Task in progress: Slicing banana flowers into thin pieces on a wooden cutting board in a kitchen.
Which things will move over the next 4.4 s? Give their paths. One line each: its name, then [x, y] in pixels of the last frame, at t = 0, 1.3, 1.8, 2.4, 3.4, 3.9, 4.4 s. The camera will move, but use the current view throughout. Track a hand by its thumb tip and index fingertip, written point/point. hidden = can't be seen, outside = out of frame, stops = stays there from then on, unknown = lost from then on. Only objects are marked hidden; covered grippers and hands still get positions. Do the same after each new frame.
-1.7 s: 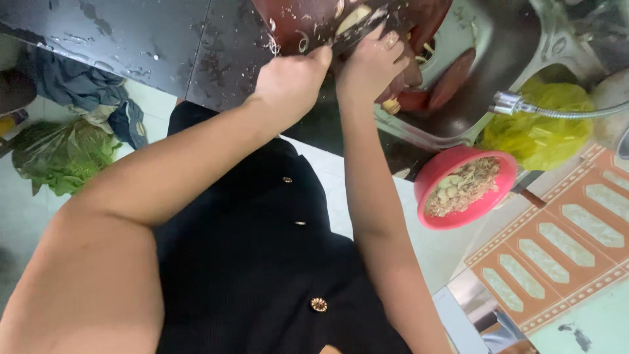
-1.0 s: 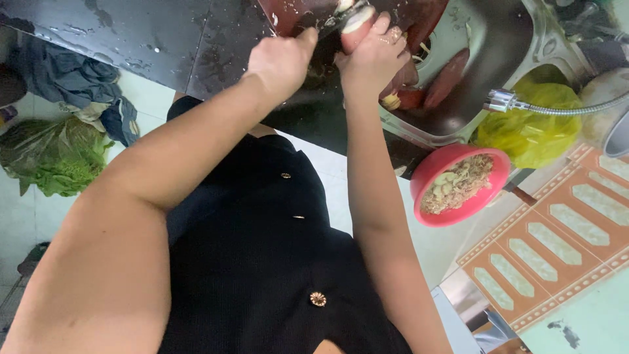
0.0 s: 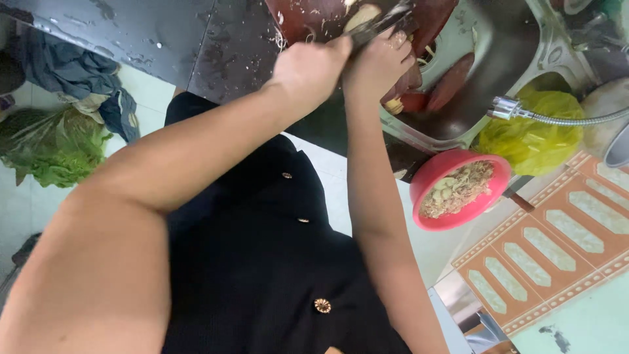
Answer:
kitchen knife: [374, 28] [378, 26] [370, 27] [364, 30] [366, 40] [372, 33] [374, 23]
purple banana flower: [371, 25] [373, 24] [372, 26] [373, 31] [368, 33] [370, 32] [374, 38]
left hand: [327, 64]/[334, 48] [331, 64]/[338, 47] [332, 55]/[336, 43] [311, 65]/[321, 48] [318, 75]/[324, 63] [329, 64]/[335, 53] [342, 46]/[344, 36]
right hand: [365, 41]/[392, 27] [366, 41]/[392, 28] [366, 40]/[390, 27] [345, 54]/[391, 25] [355, 47]/[391, 30] [361, 45]/[392, 30] [367, 38]/[394, 22]

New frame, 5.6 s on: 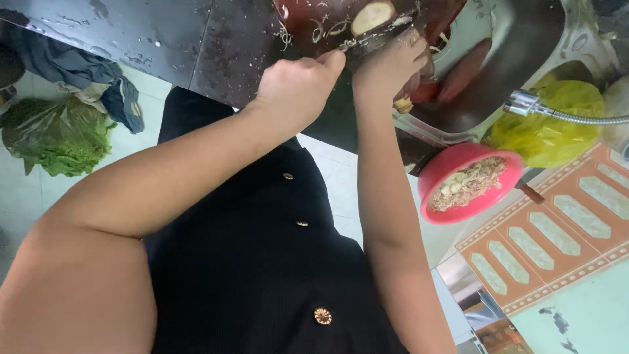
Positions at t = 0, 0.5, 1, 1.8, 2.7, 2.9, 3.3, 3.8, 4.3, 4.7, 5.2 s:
kitchen knife: [374, 38] [391, 30] [386, 26] [338, 17] [369, 37] [376, 31] [375, 21] [336, 24] [374, 43] [388, 34] [377, 32]
purple banana flower: [379, 25] [379, 26] [379, 25] [373, 31] [371, 28] [373, 27] [372, 36] [372, 34] [374, 32] stops
left hand: [316, 77]/[325, 61] [338, 66]/[341, 50] [340, 58]/[344, 45] [305, 50]/[311, 37] [322, 76]/[324, 63] [331, 61]/[335, 45] [335, 53]/[336, 37] [301, 56]/[312, 35] [319, 80]/[326, 64] [342, 70]/[345, 55] [339, 59]/[341, 42]
right hand: [374, 46]/[407, 24] [367, 42]/[406, 25] [372, 39]/[407, 22] [349, 50]/[403, 15] [356, 46]/[403, 24] [354, 45]/[403, 24] [356, 51]/[402, 21] [348, 54]/[403, 18] [360, 47]/[402, 25] [369, 42]/[402, 27] [367, 42]/[402, 26]

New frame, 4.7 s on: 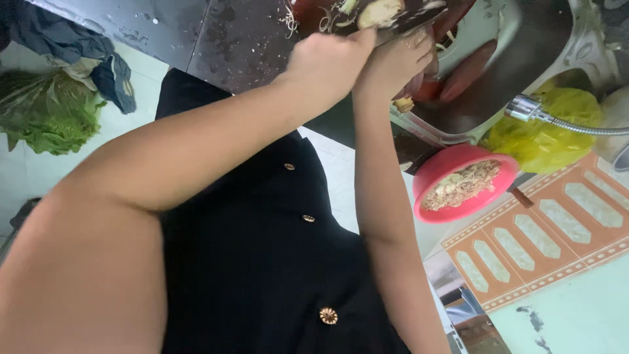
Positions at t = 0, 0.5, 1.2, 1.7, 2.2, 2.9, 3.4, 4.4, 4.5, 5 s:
kitchen knife: [403, 25] [391, 22] [343, 12] [387, 32] [391, 32] [389, 24] [371, 20] [372, 29] [373, 30] [362, 21]
purple banana flower: [385, 20] [388, 18] [378, 25] [382, 20] [381, 22] [382, 27] [376, 33] stops
left hand: [351, 59]/[356, 44] [349, 47]/[353, 29] [314, 27]/[325, 6] [324, 64]/[335, 52] [332, 67]/[341, 55] [343, 53]/[348, 40] [339, 42]/[343, 20] [326, 61]/[332, 46] [326, 61]/[330, 48] [330, 39]/[338, 17]
right hand: [380, 32]/[415, 18] [378, 32]/[416, 17] [359, 42]/[415, 5] [360, 44]/[412, 15] [370, 38]/[412, 16] [378, 35]/[419, 17] [358, 40]/[411, 13] [360, 42]/[411, 17] [357, 42]/[411, 16] [355, 46]/[410, 17]

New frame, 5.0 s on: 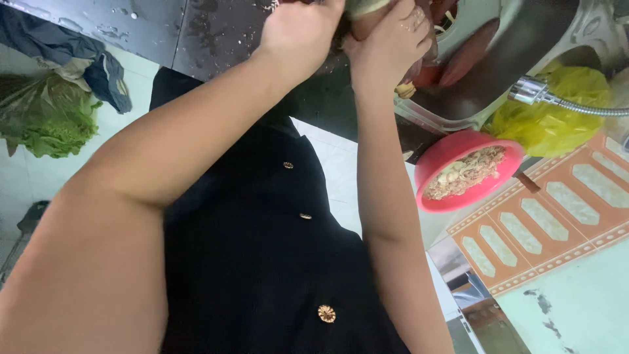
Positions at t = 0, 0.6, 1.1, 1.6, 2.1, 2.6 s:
kitchen knife: [354, 4] [378, 24] [378, 15] [375, 21] [372, 28] [383, 22]
left hand: [321, 25]/[328, 0] [314, 60]/[323, 45] [333, 46]/[338, 27] [317, 28]/[329, 7] [310, 65]/[319, 53] [331, 52]/[342, 20]
right hand: [349, 31]/outside [363, 28]/[405, 2] [369, 23]/[411, 2] [349, 32]/[408, 3] [356, 27]/[410, 3] [363, 24]/[410, 6]

